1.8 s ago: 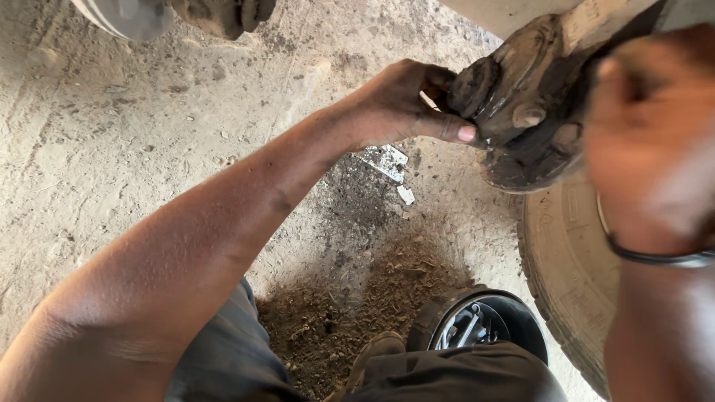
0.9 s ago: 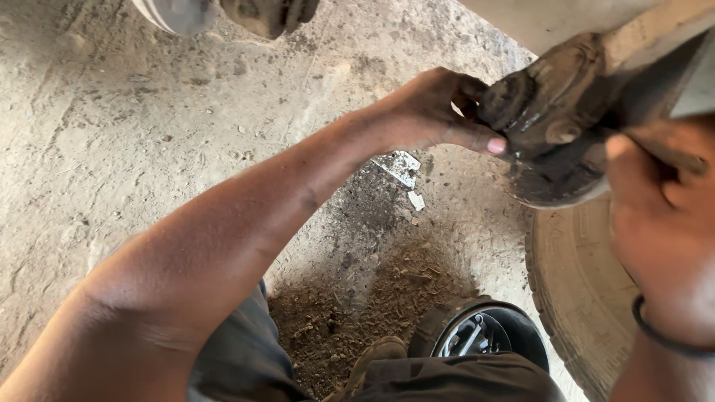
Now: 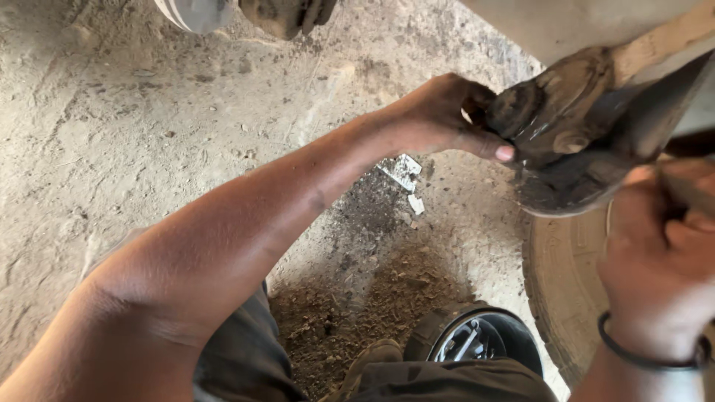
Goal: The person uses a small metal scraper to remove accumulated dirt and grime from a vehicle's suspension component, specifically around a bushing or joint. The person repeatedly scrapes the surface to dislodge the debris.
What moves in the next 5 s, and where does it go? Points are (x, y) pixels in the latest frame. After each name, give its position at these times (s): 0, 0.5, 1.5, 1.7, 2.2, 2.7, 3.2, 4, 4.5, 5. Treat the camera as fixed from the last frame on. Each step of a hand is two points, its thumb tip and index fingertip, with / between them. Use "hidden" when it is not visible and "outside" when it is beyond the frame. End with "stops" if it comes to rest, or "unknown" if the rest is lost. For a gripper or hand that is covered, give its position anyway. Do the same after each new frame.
small flat metal scraper: (668, 182) (635, 184) (681, 129) (634, 107) (687, 104) (641, 130) (627, 205) (545, 222) (531, 198) (544, 211)
left hand: (506, 162)/(500, 125) (505, 155)/(504, 120) (502, 157)/(491, 121) (508, 155)/(495, 114) (510, 150)/(497, 112) (500, 156)/(496, 114) (502, 157)/(502, 117) (506, 155)/(503, 115) (501, 156)/(500, 120) (488, 188)/(465, 190)
right hand: (632, 189)/(628, 193) (613, 197)/(629, 197) (644, 133)/(653, 139) (642, 113)/(646, 112) (659, 104)/(655, 99) (619, 125)/(630, 133) (616, 237)/(622, 217) (563, 243)/(569, 253) (538, 215)/(537, 233) (545, 218)/(546, 224)

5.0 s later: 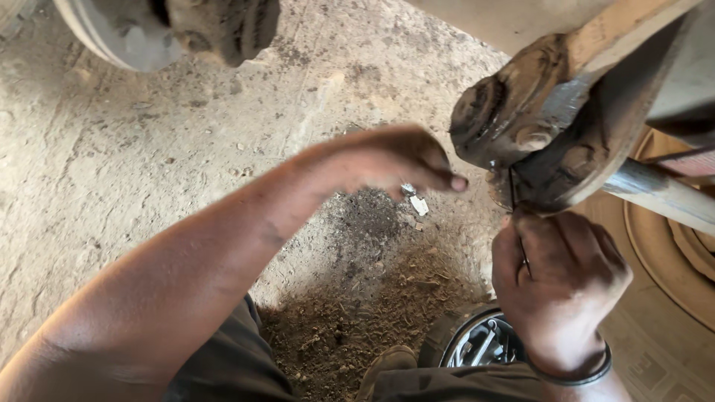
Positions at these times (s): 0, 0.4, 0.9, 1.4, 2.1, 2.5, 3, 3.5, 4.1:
small flat metal scraper: (515, 212) (481, 210) (476, 238) (473, 198) (466, 204) (475, 199) (481, 196) (482, 190) (495, 179)
left hand: (460, 192)/(444, 195) (490, 214)/(486, 240) (485, 200)/(482, 230) (471, 190)/(463, 221) (469, 204)/(461, 235) (468, 202)/(465, 229) (484, 200)/(469, 231) (485, 193)/(464, 224) (495, 184)/(472, 218)
right hand: (518, 219)/(518, 226) (488, 246)/(493, 258) (477, 257)/(464, 279) (463, 250)/(447, 260) (436, 257)/(419, 264) (459, 250)/(438, 251) (456, 257)/(445, 261) (458, 246)/(447, 255) (468, 240)/(464, 251)

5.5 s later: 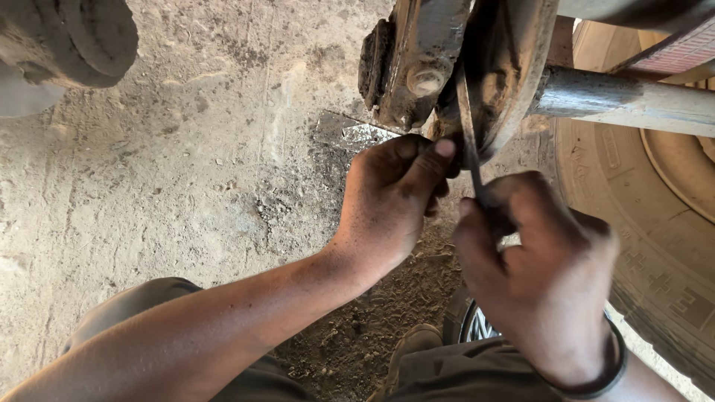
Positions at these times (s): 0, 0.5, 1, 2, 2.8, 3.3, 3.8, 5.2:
small flat metal scraper: (473, 156) (498, 146) (512, 148) (492, 127) (479, 206) (486, 182) (461, 161) (388, 160)
left hand: (445, 150)/(454, 181) (356, 105)/(368, 113) (330, 42)/(383, 78) (336, 60)/(385, 82) (460, 185)/(464, 209) (470, 171)/(479, 200) (457, 148)/(461, 193) (359, 175)/(377, 166)
right hand: (483, 202)/(492, 213) (518, 171)/(524, 188) (526, 168)/(534, 200) (485, 98)/(496, 146) (515, 251)/(527, 260) (516, 222)/(513, 228) (498, 209)/(506, 208) (446, 233)/(472, 234)

